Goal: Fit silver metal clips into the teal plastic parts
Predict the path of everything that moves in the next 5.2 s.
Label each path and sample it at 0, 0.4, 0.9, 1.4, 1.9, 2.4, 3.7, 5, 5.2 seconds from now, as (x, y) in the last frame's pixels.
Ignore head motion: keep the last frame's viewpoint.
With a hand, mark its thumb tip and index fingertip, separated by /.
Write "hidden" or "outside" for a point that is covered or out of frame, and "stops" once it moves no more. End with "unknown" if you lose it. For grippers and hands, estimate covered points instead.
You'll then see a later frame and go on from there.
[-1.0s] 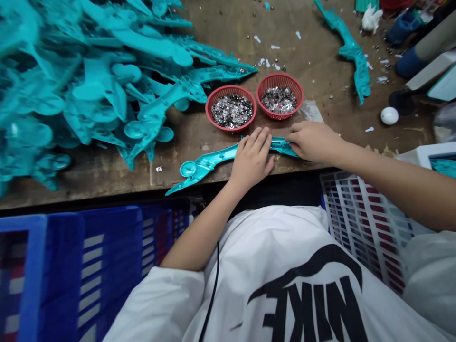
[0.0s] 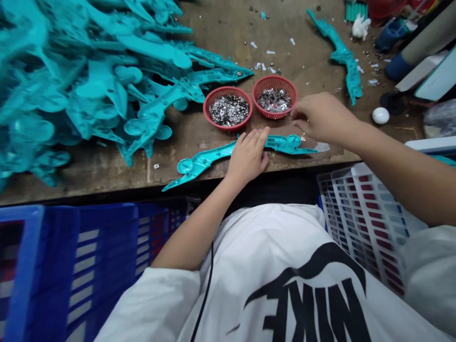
teal plastic part: (241, 145) (239, 147) (239, 148) (242, 148) (231, 143) (349, 19) (342, 50) (333, 43) (333, 43)
teal plastic part: hidden hidden hidden hidden hidden hidden hidden (240, 161) (235, 173)
small thin screwdriver: hidden (283, 116) (278, 122) (281, 127) (283, 122) (285, 117) stops
left hand: (263, 153)/(267, 131) (264, 153)/(270, 139) (264, 154)/(268, 138) (262, 153)/(266, 141) (263, 149)/(269, 134) (157, 58)/(160, 51) unknown

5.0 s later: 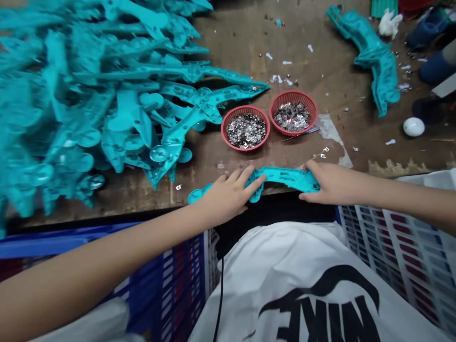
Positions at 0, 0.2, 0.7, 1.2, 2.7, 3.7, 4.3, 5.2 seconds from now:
teal plastic part: (258, 179) (253, 190) (251, 192) (248, 182) (238, 170) (245, 168) stops
silver metal clip: hidden hidden hidden hidden (291, 118) (275, 147) (270, 160) (268, 152)
left hand: (240, 199)/(264, 177) (235, 193)/(261, 188) (232, 200)/(259, 197) (227, 190)/(254, 183) (234, 193)/(237, 184) (246, 193)/(258, 170) stops
right hand: (300, 197)/(302, 177) (303, 175)/(310, 173) (306, 165)/(309, 171) (309, 156)/(313, 161) (292, 120)/(289, 122) (275, 153)/(268, 149) (273, 160)/(265, 161) (268, 152)/(261, 150)

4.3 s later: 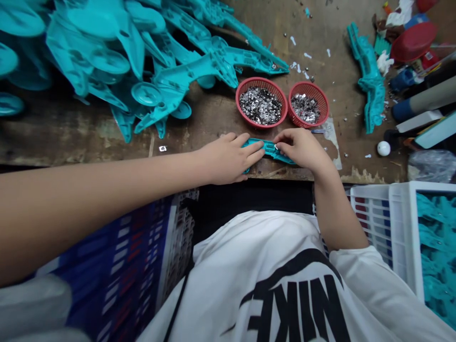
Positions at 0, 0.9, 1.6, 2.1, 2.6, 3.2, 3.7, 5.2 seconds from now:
silver metal clip: (276, 146) (278, 137) (276, 145) (276, 142) hidden hidden hidden hidden
left hand: (244, 175)/(263, 152) (244, 176)/(262, 154) (244, 176)/(263, 153) (243, 175)/(264, 153) (242, 177)/(264, 153) (239, 176)/(264, 159) (235, 177)/(263, 163) (235, 178)/(263, 162)
right hand: (279, 146)/(270, 146) (278, 137)/(272, 133) (279, 147)/(268, 146) (277, 145)/(269, 141) (276, 146)/(269, 145) (267, 116)/(262, 116) (267, 109)/(261, 110) (263, 102)/(258, 101)

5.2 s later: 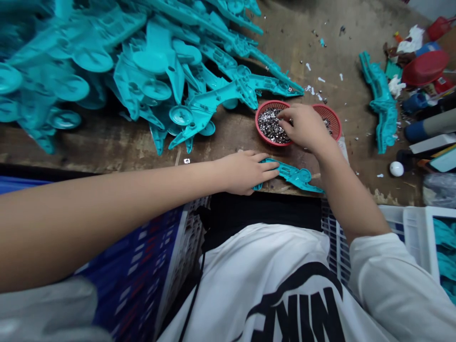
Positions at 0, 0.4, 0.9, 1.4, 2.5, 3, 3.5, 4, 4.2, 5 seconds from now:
teal plastic part: (258, 167) (257, 168) (258, 168) (258, 168) (258, 168) (262, 169) (262, 169) (261, 169) (261, 167) (270, 175)
silver metal clip: hidden hidden hidden hidden (275, 118) (281, 142) (287, 152) hidden hidden hidden
left hand: (249, 190)/(275, 176) (249, 190)/(276, 177) (248, 190)/(276, 176) (248, 190)/(276, 177) (252, 194)/(277, 177) (285, 170)/(298, 155) (273, 175)/(284, 164) (263, 185)/(277, 168) (264, 186)/(277, 168) (283, 181)/(284, 158)
right hand: (279, 122)/(274, 120) (275, 121)/(270, 123) (281, 117)/(274, 118) (274, 117)/(267, 119) (277, 118)/(272, 119) (283, 148)/(275, 152) (286, 154)/(281, 157) unknown

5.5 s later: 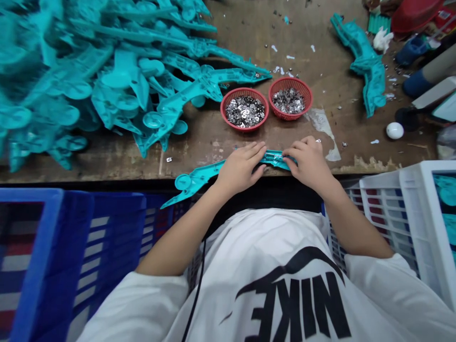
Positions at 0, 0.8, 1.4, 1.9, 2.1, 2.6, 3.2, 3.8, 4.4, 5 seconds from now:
teal plastic part: (246, 160) (245, 160) (249, 158) (245, 157) (281, 75) (322, 67) (370, 58) stops
teal plastic part: hidden hidden hidden hidden hidden hidden (168, 41) (197, 9) (240, 154) (241, 142)
small thin screwdriver: hidden (285, 136) (285, 138) (285, 133) (285, 130) (285, 130) (285, 130) (285, 130) (314, 108) (317, 116)
left hand: (262, 165)/(268, 149) (260, 164)/(268, 153) (259, 162)/(266, 154) (262, 161)/(272, 156) (274, 162)/(288, 150) (269, 158)/(278, 144) (163, 54)/(164, 36) (192, 36)/(197, 36) (228, 160)/(233, 165) (249, 139)/(251, 124)
right hand: (284, 157)/(279, 159) (277, 146)/(276, 144) (276, 145)/(271, 143) (279, 166)/(269, 151) (326, 120)/(328, 100) unknown

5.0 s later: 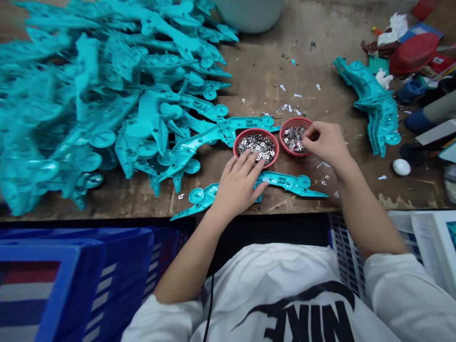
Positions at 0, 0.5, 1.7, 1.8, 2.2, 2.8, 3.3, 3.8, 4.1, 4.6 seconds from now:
teal plastic part: (253, 181) (253, 181) (254, 185) (255, 183) (255, 185) (266, 191) (275, 196) stops
silver metal clip: hidden hidden hidden hidden hidden hidden hidden (256, 142) (278, 157) (276, 177)
left hand: (262, 178)/(263, 161) (271, 164)/(266, 145) (280, 194)/(286, 189) (280, 194)/(287, 189) (279, 194)/(287, 186) (276, 187)/(282, 184) (248, 151)/(251, 153) (254, 145)/(258, 141) (284, 160)/(275, 151) (276, 182)/(277, 176)
right hand: (303, 141)/(300, 141) (292, 172)/(286, 170) (291, 178)/(282, 180) (292, 177)/(283, 179) (288, 179)/(281, 176) (292, 183)/(283, 179) (327, 177)/(320, 174) (300, 194)/(294, 196) (307, 186)/(295, 183) (277, 182)/(265, 179)

